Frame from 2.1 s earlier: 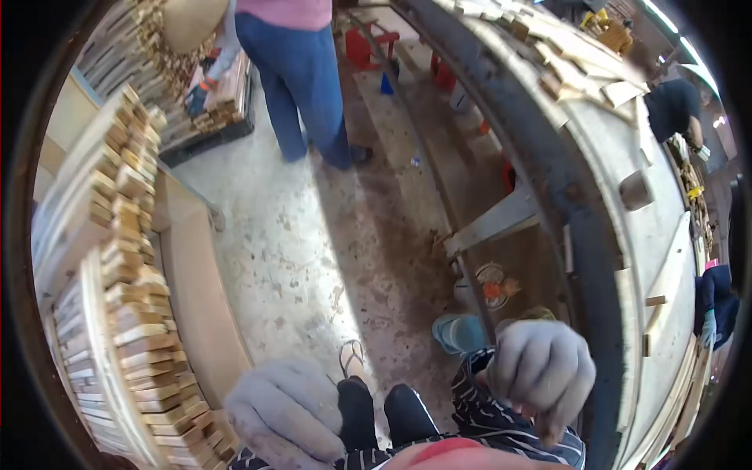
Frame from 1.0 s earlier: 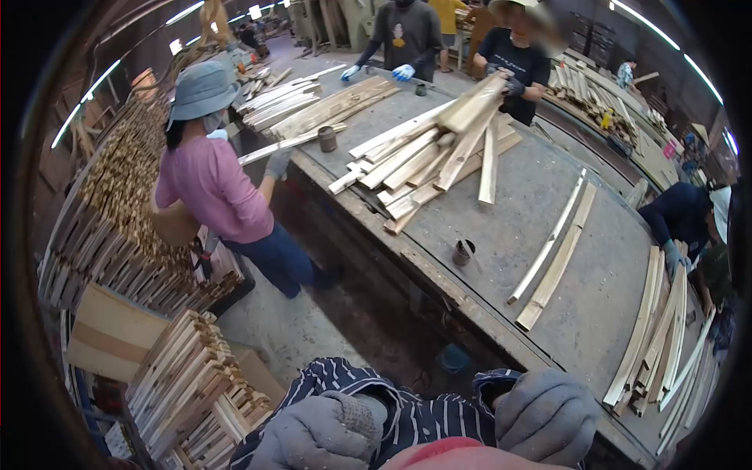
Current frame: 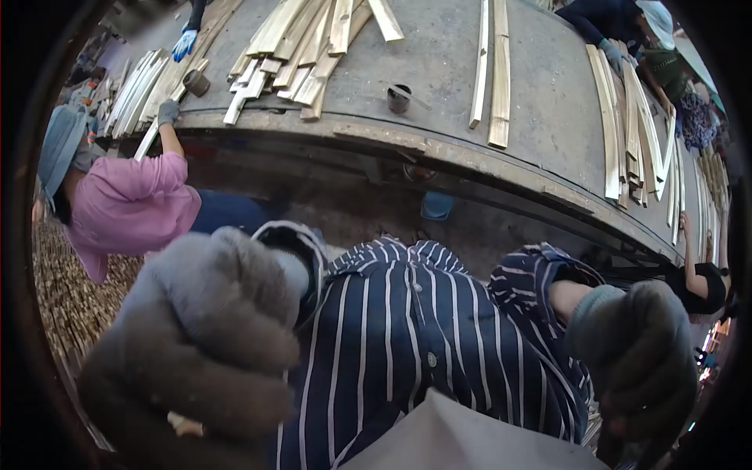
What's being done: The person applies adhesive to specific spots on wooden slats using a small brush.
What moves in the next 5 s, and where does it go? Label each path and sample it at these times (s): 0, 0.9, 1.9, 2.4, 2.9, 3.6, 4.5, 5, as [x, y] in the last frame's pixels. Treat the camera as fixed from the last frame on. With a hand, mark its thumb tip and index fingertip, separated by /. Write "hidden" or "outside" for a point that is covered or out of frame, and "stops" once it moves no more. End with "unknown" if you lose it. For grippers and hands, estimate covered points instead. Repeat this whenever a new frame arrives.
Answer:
left hand: outside [306, 376]/[318, 361] [153, 390]/[144, 377] [106, 443]/[96, 433] unknown
right hand: [616, 442]/[626, 430] [483, 433]/[475, 433] [374, 353]/[363, 309] [423, 419]/[465, 364] unknown

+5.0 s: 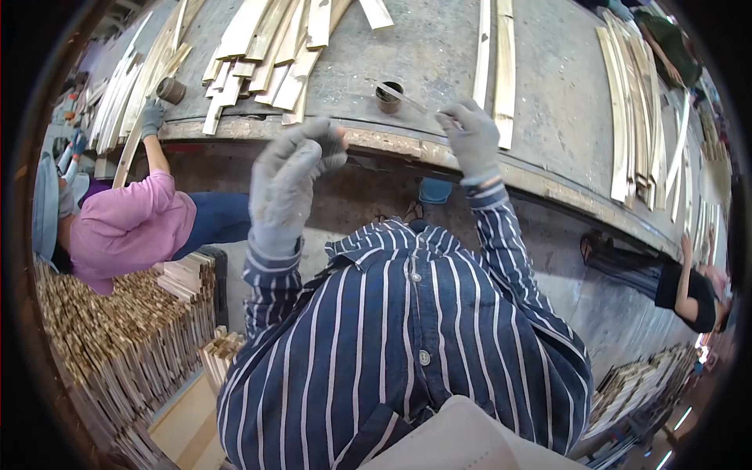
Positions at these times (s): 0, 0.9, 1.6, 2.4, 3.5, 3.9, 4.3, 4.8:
small thin applicator brush: [403, 98] [508, 97] [512, 107] hidden [559, 96] [562, 97] [583, 107] [465, 67]
pale wooden slat with a dark edge knot: [483, 41] [483, 41] [483, 41] [483, 41] [547, 59] [549, 53] [550, 48] [547, 61]
flat tan wooden slat: [506, 61] [506, 61] [506, 61] [506, 61] [563, 67] [564, 61] [564, 58] [555, 60]
left hand: [312, 143]/[325, 120] outside/[529, 24] [227, 139]/[247, 142] [528, 23]/[505, 2] [557, 109]/[540, 85] [557, 119]/[537, 95] [564, 126]/[541, 96] [277, 19]/[249, 13]
right hand: [441, 114]/[447, 115] [500, 109]/[507, 101] [506, 116]/[512, 118] [504, 102]/[521, 105] [557, 103]/[564, 108] [561, 104]/[563, 103] [577, 109]/[581, 111] [473, 72]/[471, 67]

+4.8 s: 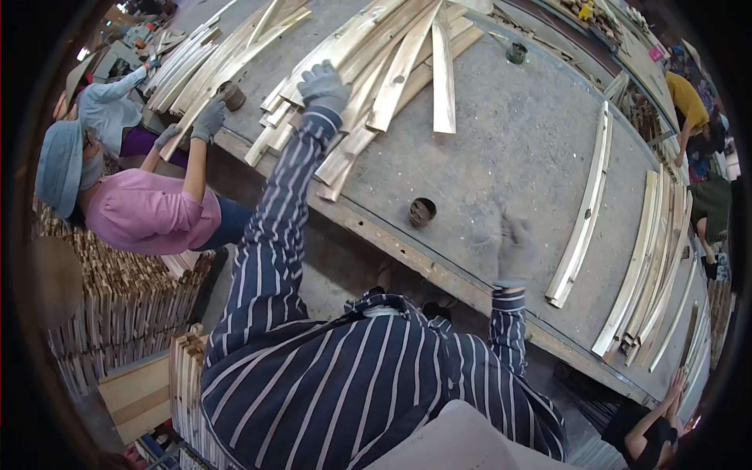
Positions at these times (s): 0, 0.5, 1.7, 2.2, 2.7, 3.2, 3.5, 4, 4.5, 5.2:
small thin applicator brush: [502, 215] [464, 205] [506, 264] [497, 260] [505, 247] [451, 221] [467, 241] [444, 232] [442, 228] [450, 230]
wide knotted wooden slat: [350, 38] [330, 83] [483, 214] [479, 214] [480, 211] [444, 213] [444, 211] [439, 205] [438, 203] [438, 211]
small brown adhesive cup: [421, 213] [421, 213] [421, 213] [494, 256] stops
left hand: [348, 84]/[325, 66] [308, 123]/[329, 113] [408, 256]/[407, 223] [486, 268]/[496, 241] [414, 247]/[420, 210] [395, 271]/[400, 243] [391, 267]/[396, 229] [377, 260]/[380, 216] [373, 257]/[378, 215] [386, 269]/[393, 239]
right hand: [506, 224]/[507, 217] [443, 220]/[462, 202] [514, 275]/[513, 274] [502, 273]/[501, 269] [505, 260]/[502, 256] [456, 242]/[457, 229] [470, 260]/[467, 245] [451, 254]/[445, 238] [452, 247]/[446, 231] [456, 257]/[454, 243]

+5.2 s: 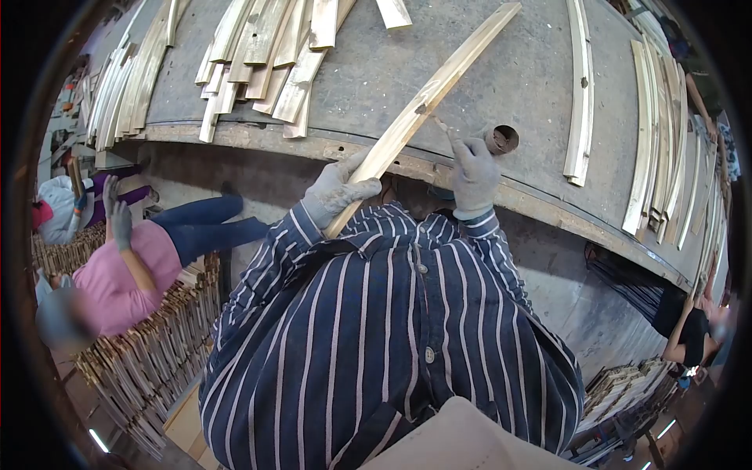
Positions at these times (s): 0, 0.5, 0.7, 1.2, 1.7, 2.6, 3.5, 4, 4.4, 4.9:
small thin applicator brush: [441, 123] [430, 128] [429, 127] [431, 117] [432, 121] [426, 123] [443, 123] [431, 119] [430, 118] [481, 98]
wide knotted wooden slat: [419, 106] [416, 99] [414, 100] [413, 99] [416, 105] [416, 106] [416, 101] [410, 100] [407, 98] [367, 120]
left hand: [381, 187]/[379, 152] [366, 182]/[355, 135] [365, 180]/[355, 133] [365, 183]/[352, 136] [375, 187]/[374, 156] [378, 180]/[378, 151] [372, 184]/[358, 139] [359, 179]/[350, 131] [352, 181]/[343, 135] [297, 215]/[288, 174]
right hand: [457, 151]/[449, 136] [448, 152]/[438, 133] [445, 149]/[431, 135] [449, 134]/[439, 119] [450, 149]/[441, 131] [442, 145]/[436, 132] [452, 144]/[447, 123] [447, 136]/[442, 120] [437, 137]/[431, 122] [484, 116]/[476, 95]

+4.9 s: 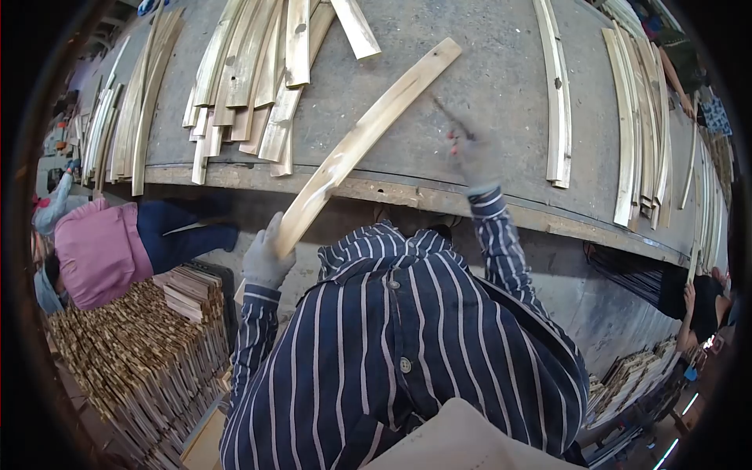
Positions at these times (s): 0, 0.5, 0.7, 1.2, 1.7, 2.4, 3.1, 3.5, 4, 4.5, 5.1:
small thin applicator brush: [452, 119] [445, 65] [426, 63] [520, 46] [602, 182] [462, 129] [416, 158] [390, 161] [394, 167] [405, 163] [486, 155]
wide knotted wooden slat: [347, 153] [350, 149] [338, 159] [356, 107] [503, 73] [430, 74] [411, 82] [417, 80] [419, 81] [424, 83] [433, 83]
left hand: [290, 250]/[277, 212] [285, 260]/[274, 219] [279, 266]/[278, 226] [233, 110]/[247, 130] [360, 147]/[369, 122] [392, 205]/[380, 179] [350, 138]/[392, 149] [360, 145]/[398, 157] [364, 148]/[397, 158] [367, 151]/[396, 158] [390, 163]/[391, 165]
right hand: [457, 136]/[447, 116] [454, 71]/[449, 60] [436, 69]/[426, 48] [525, 68]/[522, 61] [579, 205]/[572, 197] [456, 148]/[453, 141] [436, 182]/[426, 160] [416, 184]/[402, 162] [420, 192]/[408, 177] [436, 186]/[422, 169] [499, 151]/[500, 149]

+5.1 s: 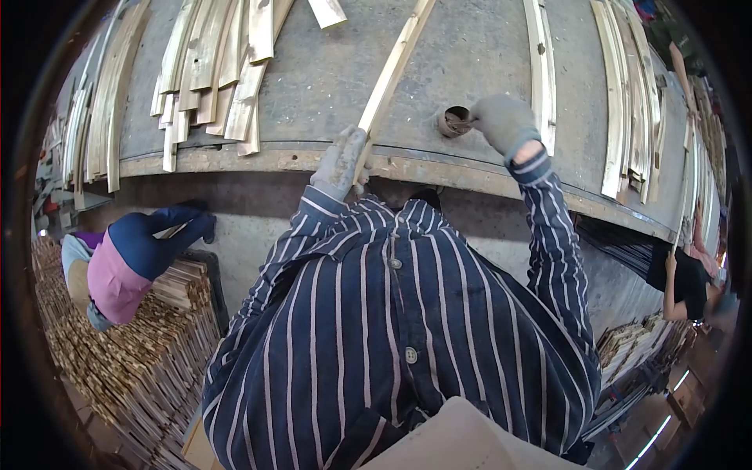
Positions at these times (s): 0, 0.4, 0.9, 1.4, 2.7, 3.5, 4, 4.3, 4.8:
small thin applicator brush: [463, 121] [458, 127] [386, 134] [378, 136] [381, 127] [377, 128] [371, 138] [370, 134] [372, 132]
wide knotted wooden slat: [403, 47] [405, 47] [411, 33] [408, 29] stops
left hand: [357, 132]/[361, 135] [373, 146]/[343, 129] [368, 153]/[337, 116] [368, 156]/[334, 110] [361, 145]/[327, 99] [361, 146]/[328, 102] [359, 150]/[326, 103] [358, 148]/[323, 99] [356, 144]/[323, 98]
right hand: [477, 117]/[479, 114] [468, 129]/[471, 126] [412, 149]/[402, 135] [413, 156]/[401, 146] [414, 154]/[405, 137] [407, 151]/[397, 137] [403, 160]/[394, 149] [401, 155]/[395, 146] [404, 152]/[394, 139]

